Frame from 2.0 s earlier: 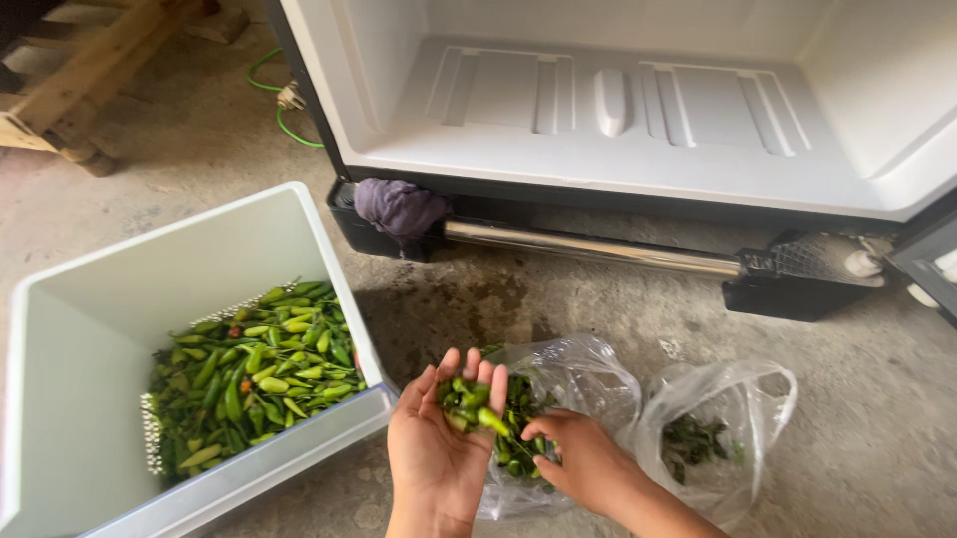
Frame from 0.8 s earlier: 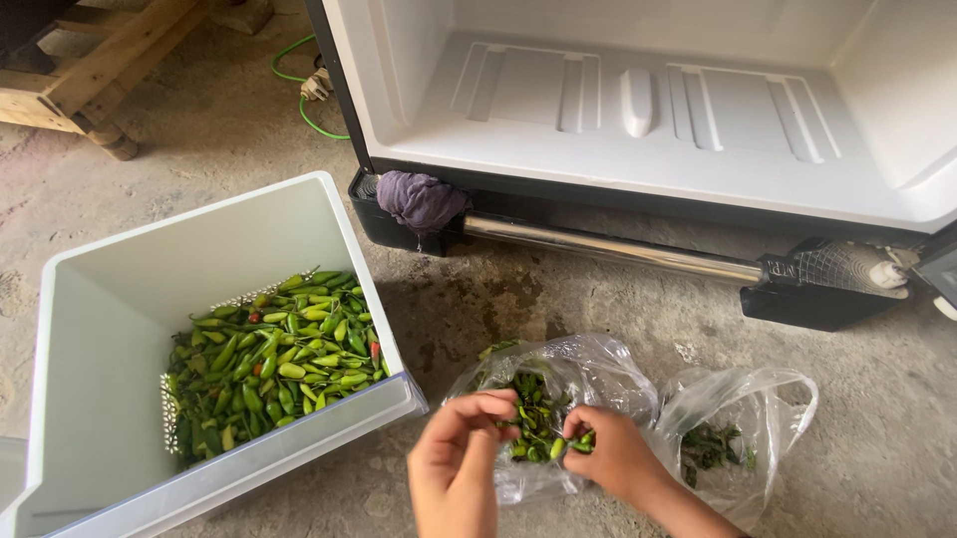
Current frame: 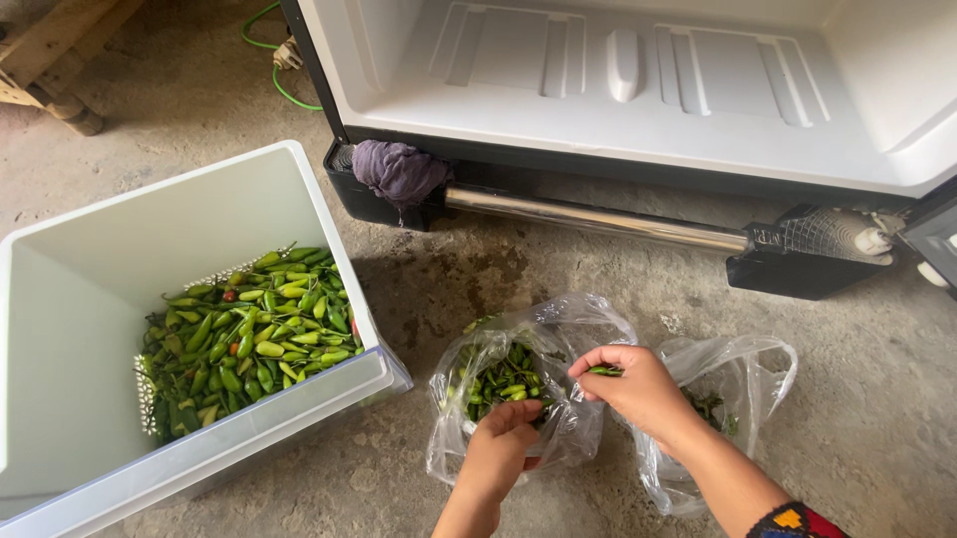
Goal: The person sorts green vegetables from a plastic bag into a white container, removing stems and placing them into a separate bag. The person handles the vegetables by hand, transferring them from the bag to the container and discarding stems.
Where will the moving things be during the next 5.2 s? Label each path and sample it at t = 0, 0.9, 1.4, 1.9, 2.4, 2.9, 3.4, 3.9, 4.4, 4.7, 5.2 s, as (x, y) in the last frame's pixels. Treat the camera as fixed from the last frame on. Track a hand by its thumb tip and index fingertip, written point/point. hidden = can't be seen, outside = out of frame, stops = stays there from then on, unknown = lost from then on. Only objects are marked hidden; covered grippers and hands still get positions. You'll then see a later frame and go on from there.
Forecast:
clear plastic bag of chilies: (526, 389) (536, 396) (569, 363) (535, 363) (542, 334) (495, 363) (513, 352) stops
handful of green chilies: hidden hidden hidden hidden hidden (502, 375) (533, 371) (531, 368) stops
left hand: (531, 427)/(538, 406) (460, 431)/(460, 376) (479, 423)/(477, 322) (445, 438)/(425, 332) (507, 421)/(520, 374) (468, 415)/(468, 353) (496, 403)/(494, 351) (509, 379)/(505, 359) (475, 366)/(493, 362) (484, 377)/(496, 363) (519, 374)/(519, 357)
right hand: (580, 383)/(572, 379) (558, 387)/(551, 382) (515, 354)/(502, 350) (490, 388)/(488, 343) (469, 366)/(472, 341) (493, 387)/(494, 340) (537, 360)/(533, 352) (533, 345)/(525, 353) (545, 336)/(524, 346) (549, 335)/(529, 343) (551, 340)/(531, 354)

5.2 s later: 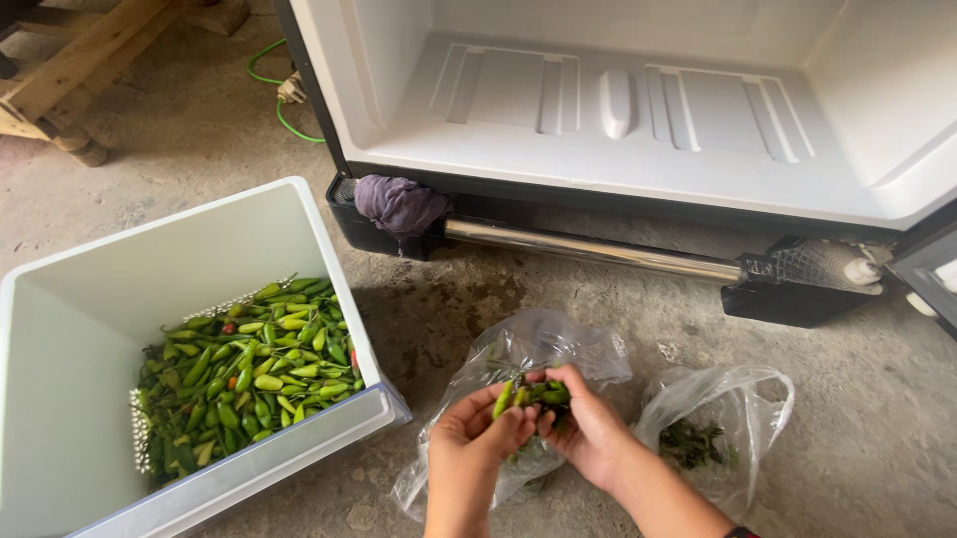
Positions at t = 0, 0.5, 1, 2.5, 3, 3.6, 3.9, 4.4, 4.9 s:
handful of green chilies: (535, 396) (529, 426) (544, 419) (486, 424) (492, 430) (476, 441) (482, 456) (499, 438) (486, 410)
left hand: (517, 408)/(517, 390) (656, 402)/(664, 393) (476, 423)/(488, 418) (455, 396)/(491, 398) (462, 396)/(493, 395) (440, 411)/(471, 405) (451, 421)/(479, 417) (467, 396)/(505, 403) (450, 384)/(474, 370)
right hand: (548, 371)/(529, 385) (548, 391)/(530, 403) (545, 390)/(529, 394) (541, 387)/(535, 366) (548, 380)/(536, 365) (548, 385)/(538, 381) (546, 381)/(527, 386) (533, 379)/(509, 387) (533, 370)/(503, 343)

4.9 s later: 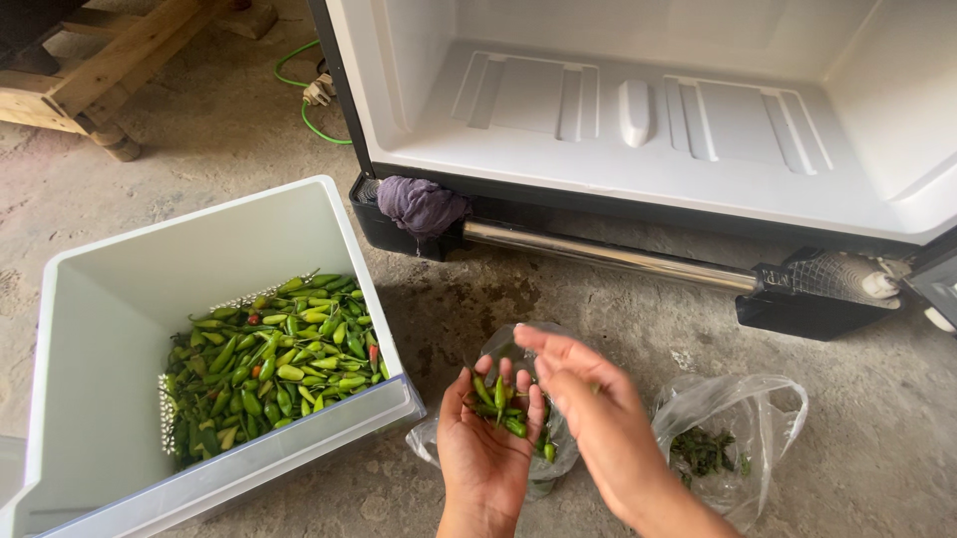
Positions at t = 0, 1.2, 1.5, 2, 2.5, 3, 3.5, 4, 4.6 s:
clear plastic bag of chilies: (535, 426) (535, 426) (535, 426) (535, 426) (533, 391) (536, 384) (549, 383) (533, 416) (526, 419)
handful of green chilies: (498, 405) (288, 329) (234, 387) hidden hidden hidden hidden hidden hidden
left hand: (463, 378)/(487, 366) (287, 284)/(310, 295) (251, 364)/(199, 325) (475, 426)/(468, 384) (474, 421)/(459, 431) (489, 397)/(480, 411) (494, 391)/(486, 415) (495, 490)/(453, 478) (468, 449)/(472, 415)
right hand: (547, 365)/(518, 339) (547, 411)/(537, 406) (541, 461)/(549, 438) (551, 433)/(553, 424) (522, 406)/(516, 411) (509, 371)/(494, 385) (514, 406)/(502, 406) (525, 466)/(515, 416) (536, 469)/(531, 397)

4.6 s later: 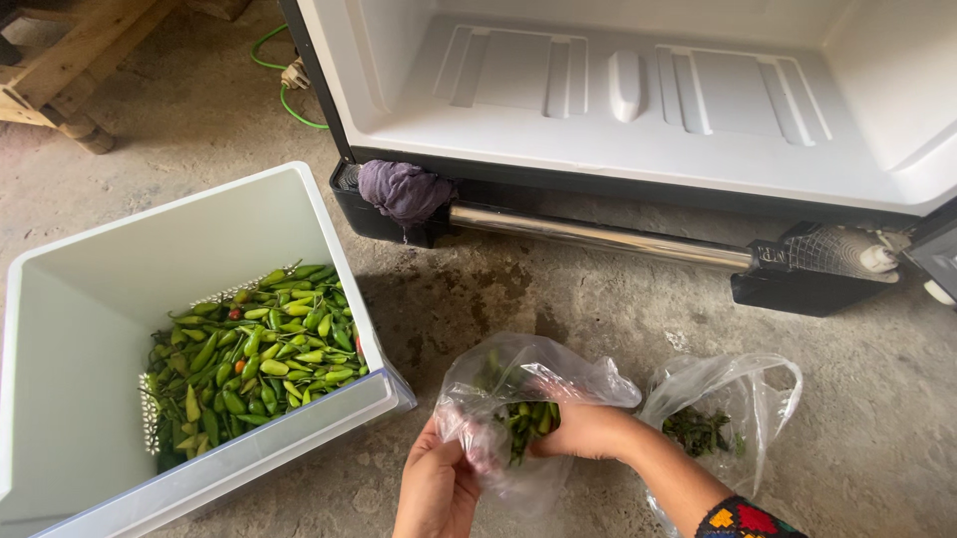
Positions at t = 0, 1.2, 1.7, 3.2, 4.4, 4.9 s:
clear plastic bag of chilies: (523, 411) (497, 403) stops
handful of green chilies: (531, 418) (534, 399) (533, 404) (433, 392) hidden hidden
left hand: (466, 440)/(470, 405) (496, 430)/(496, 394) (510, 413)/(491, 385) (446, 417)/(460, 385) (461, 422)/(467, 402) (477, 440)/(483, 408)
right hand: (535, 459)/(531, 386) (526, 370)/(522, 391) (529, 380)/(523, 401) (444, 338)/(388, 356) (279, 245)/(251, 269) (575, 338)/(565, 332)

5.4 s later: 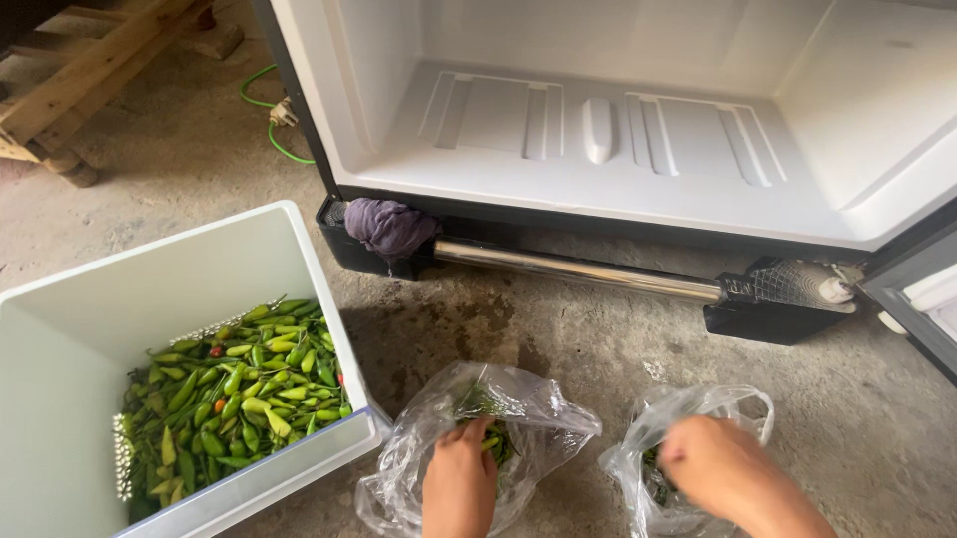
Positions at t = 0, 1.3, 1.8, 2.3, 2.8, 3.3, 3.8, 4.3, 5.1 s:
handful of green chilies: hidden hidden hidden (467, 457) (448, 449) (433, 461) (439, 464) (454, 465) (448, 456)
left hand: (480, 451)/(481, 409) (459, 482)/(462, 433) (472, 446)/(469, 424) (450, 435)/(481, 425) (427, 430)/(449, 414) (412, 442)/(428, 427) (420, 444)/(436, 429) (437, 442)/(454, 430) (461, 443)/(464, 437)
right hand: (663, 470)/(666, 476) (506, 441)/(480, 423) (517, 429)/(509, 415) (509, 460)/(484, 423) (510, 449)/(496, 430) (497, 482)/(480, 433) (504, 448)/(507, 421) (503, 425)/(496, 435) (512, 422)/(503, 404)

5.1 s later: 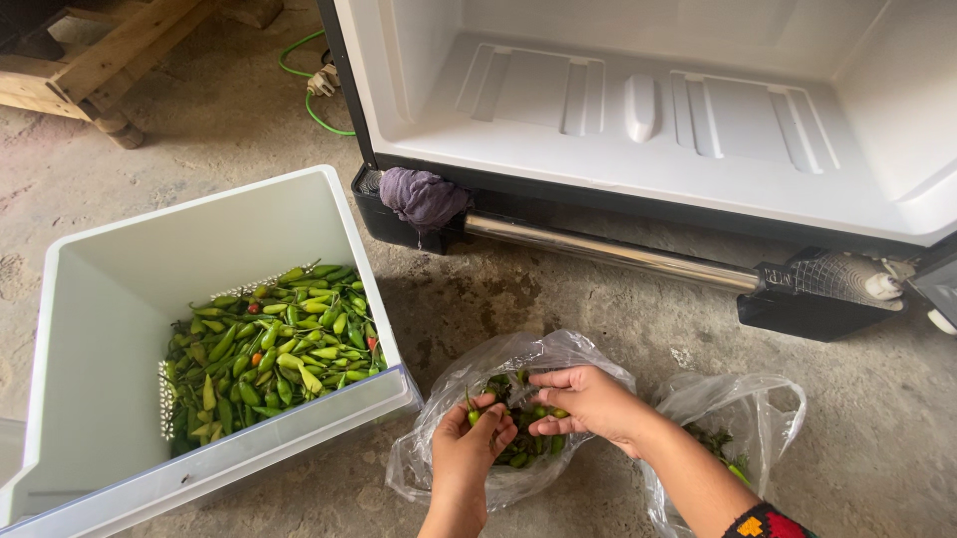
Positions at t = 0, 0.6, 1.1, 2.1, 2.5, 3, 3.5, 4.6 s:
handful of green chilies: (478, 420) (491, 432) (520, 433) (547, 479) (542, 465) (508, 466) (485, 443) (488, 467)
left hand: (492, 408)/(494, 404) (482, 407)/(499, 400) (502, 411)/(524, 410) (553, 491)/(540, 479) (540, 454)/(548, 461) (498, 422)/(525, 449) (470, 424)/(484, 414) (480, 427)/(493, 416)
right hand: (544, 393)/(535, 377) (554, 384)/(523, 380) (611, 396)/(579, 367) (696, 378)/(681, 385) (727, 466)/(729, 458) (742, 442)/(733, 441) (552, 421)/(540, 428) (526, 415)/(518, 410)

